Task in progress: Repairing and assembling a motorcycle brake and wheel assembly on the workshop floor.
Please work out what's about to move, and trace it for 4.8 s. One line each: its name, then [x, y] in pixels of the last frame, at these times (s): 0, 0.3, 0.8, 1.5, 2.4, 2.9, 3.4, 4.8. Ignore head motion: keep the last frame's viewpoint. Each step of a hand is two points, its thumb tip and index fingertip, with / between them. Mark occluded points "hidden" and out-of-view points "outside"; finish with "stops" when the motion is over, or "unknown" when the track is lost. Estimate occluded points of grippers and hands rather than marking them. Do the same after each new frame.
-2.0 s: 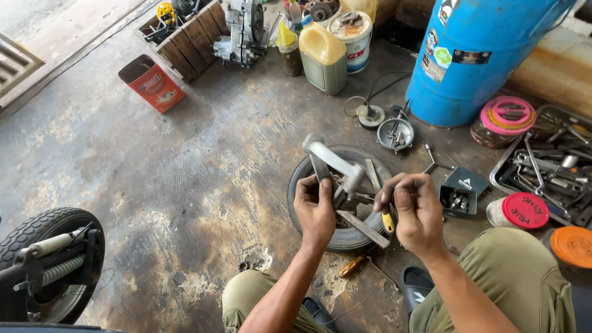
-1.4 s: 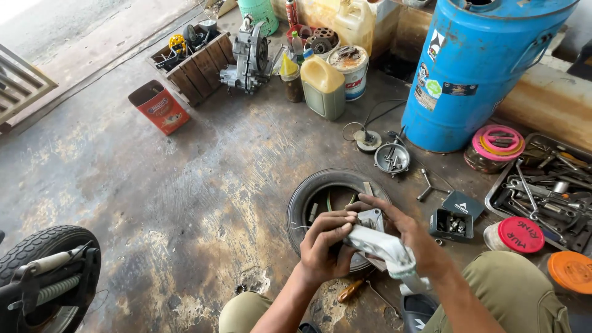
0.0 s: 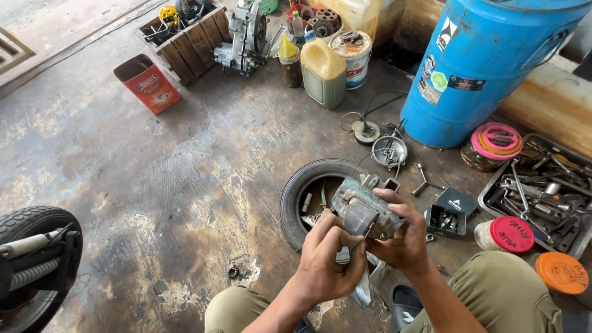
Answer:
grey metal brake pedal assembly: [364, 215] [364, 216] [366, 210] [366, 206] [372, 202] [372, 196] [371, 196] [348, 209]
thin steel brake cable: hidden [341, 170] [339, 179] [329, 222] [342, 223] [346, 229] [334, 221] [369, 179]
left hand: [360, 245]/[355, 246] [364, 249]/[359, 248] [329, 223]/[333, 222] [310, 224]/[309, 226] [317, 240]/[326, 238] [317, 253]/[325, 250] [311, 241]/[313, 240] [334, 220]/[333, 211]
right hand: [359, 239]/[394, 209] [359, 242]/[393, 211] [363, 230]/[395, 203] [364, 223]/[391, 196] [365, 223]/[394, 189] [368, 220]/[397, 189] [365, 217]/[394, 186] [346, 222]/[363, 192]

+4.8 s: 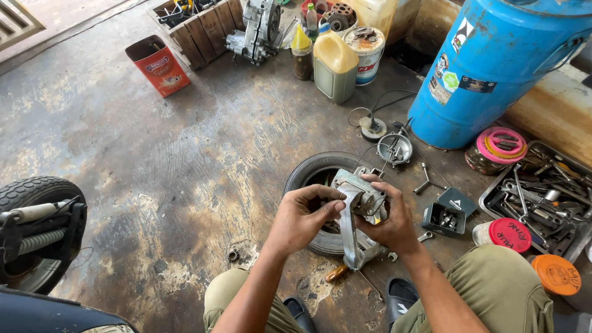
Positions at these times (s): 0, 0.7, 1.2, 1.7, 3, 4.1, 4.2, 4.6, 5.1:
thin steel brake cable: [381, 168] [387, 165] [391, 163] [389, 164] [388, 166] [397, 166] [397, 165] [393, 167] [388, 164]
left hand: [344, 206]/[343, 198] [354, 203]/[353, 199] [357, 203]/[357, 205] [354, 204]/[350, 200] [355, 214]/[352, 211] [350, 206]/[345, 199] [352, 203]/[339, 191] [353, 218]/[335, 186] [346, 207]/[340, 189]
right hand: [352, 211]/[373, 183] [351, 211]/[371, 184] [347, 211]/[368, 186] [350, 213]/[369, 186] [352, 208]/[368, 186] [345, 212]/[360, 178] [344, 212]/[361, 178] [345, 217]/[353, 186] [357, 216]/[362, 210]

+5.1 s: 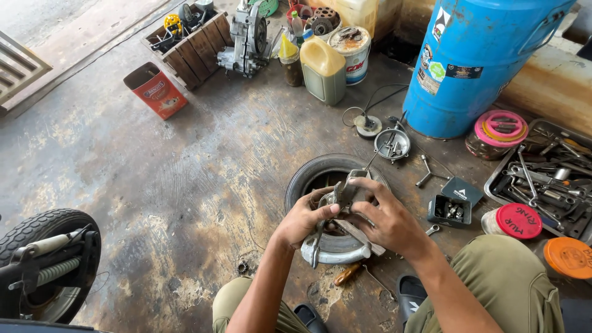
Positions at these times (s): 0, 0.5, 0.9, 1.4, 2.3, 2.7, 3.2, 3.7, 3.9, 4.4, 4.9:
grey metal brake pedal assembly: [340, 203] [338, 205] [338, 206] [341, 212] [349, 214] [349, 213] [346, 212] [341, 206] [340, 204] stops
thin steel brake cable: [374, 159] [370, 158] [371, 161] [377, 161] [385, 164] [387, 163] [379, 165] [363, 196] [367, 197] [351, 147] [350, 146]
left hand: [337, 207]/[333, 189] [332, 198]/[337, 198] [334, 197]/[341, 199] [321, 201]/[345, 206] [330, 199]/[358, 211] [332, 193]/[359, 210] [332, 196]/[360, 212] [331, 197]/[345, 177] [331, 200]/[343, 175] [334, 205]/[339, 168] [336, 203]/[335, 169]
right hand: [348, 215]/[352, 208] [353, 211]/[348, 206] [352, 209]/[354, 207] [364, 204]/[364, 204] [382, 184]/[384, 183] [380, 185]/[381, 186] [369, 195]/[369, 195] [381, 208]/[384, 210] [389, 199]/[389, 202] [396, 194]/[390, 184] [367, 230]/[376, 203]

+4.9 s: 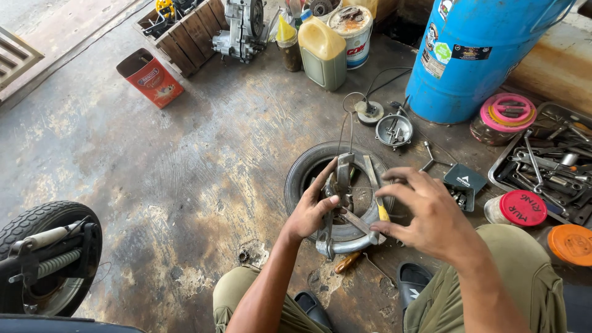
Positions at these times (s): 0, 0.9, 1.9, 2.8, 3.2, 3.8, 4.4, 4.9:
grey metal brake pedal assembly: [339, 194] [347, 195] [351, 193] [351, 196] stops
thin steel brake cable: [352, 137] [368, 142] [390, 123] [441, 164] [449, 179] [454, 183] [464, 193] [474, 205]
left hand: [336, 196]/[336, 160] [347, 203]/[347, 166] [359, 219]/[338, 172] [358, 223]/[341, 181] [353, 222]/[341, 187] [352, 221]/[335, 189] [352, 222]/[331, 194] [354, 228]/[331, 194]
right hand: [369, 224]/[378, 196] [386, 176]/[387, 175] [391, 175]/[394, 171] [387, 198]/[373, 192] [384, 195]/[374, 196] [380, 197]/[375, 192] [378, 203]/[370, 200] [387, 213]/[371, 197]

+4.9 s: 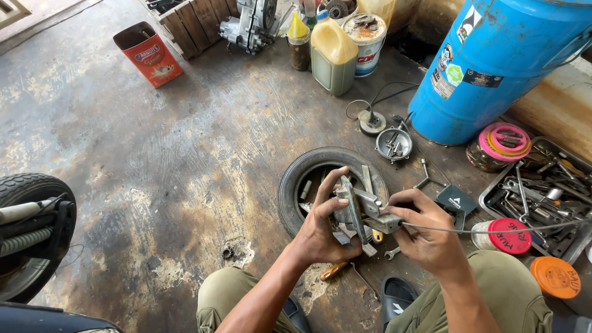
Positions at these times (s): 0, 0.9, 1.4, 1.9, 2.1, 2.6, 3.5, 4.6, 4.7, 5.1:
grey metal brake pedal assembly: [361, 209] [362, 206] [360, 197] [364, 196] [363, 193] [363, 193] [364, 190] [353, 194] [355, 193] [352, 197]
thin steel brake cable: [490, 232] [462, 218] [452, 173] [458, 165] [450, 155] [442, 139] [431, 127] [414, 121] [416, 122] [413, 125]
left hand: [359, 238]/[347, 203] [360, 237]/[343, 196] [365, 230]/[343, 194] [369, 232]/[343, 195] [369, 233]/[343, 193] [357, 216]/[348, 190] [362, 211]/[347, 190] [331, 190]/[337, 192] stops
right hand: [396, 228]/[382, 210] [386, 222]/[403, 206] [383, 212]/[405, 204] [379, 209]/[403, 204] [381, 207]/[410, 201] [380, 206]/[396, 196] [384, 206]/[382, 200] [370, 217]/[371, 201] [372, 212]/[373, 196] [373, 209]/[370, 198]

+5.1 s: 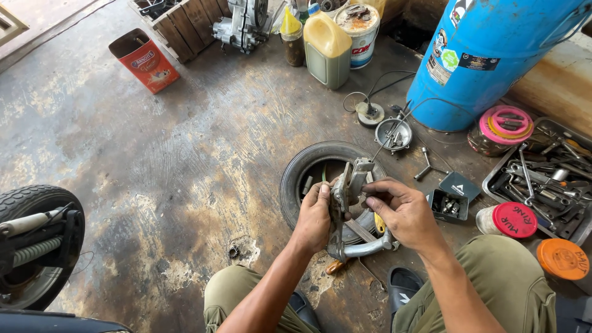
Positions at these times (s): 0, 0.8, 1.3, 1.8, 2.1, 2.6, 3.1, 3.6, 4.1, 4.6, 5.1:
grey metal brake pedal assembly: [348, 192] [351, 200] [352, 202] [353, 190] [356, 185] [374, 184] [372, 186] [369, 196] [362, 210] [366, 193] [369, 192]
thin steel brake cable: [405, 117] [384, 107] [393, 109] [411, 117] [432, 129] [471, 153] [483, 155] [494, 179] [499, 250] [457, 191] [467, 190]
left hand: [323, 186]/[332, 188] [337, 192]/[345, 193] [332, 193]/[340, 194] [324, 179]/[330, 180] [317, 180]/[326, 183] [335, 203]/[338, 207] [322, 203]/[325, 203] [360, 219]/[341, 184] [347, 227]/[343, 226] [345, 208]/[337, 209] [340, 214]/[332, 213]
right hand: [369, 203]/[365, 192] [373, 203]/[364, 181] [381, 193]/[371, 182] [378, 192]/[374, 176] [375, 199]/[373, 178] [387, 198]/[392, 183] [390, 201]/[396, 184] [387, 210]/[389, 198] [381, 225]/[388, 212] [384, 210]/[386, 201] [390, 208]/[390, 201]

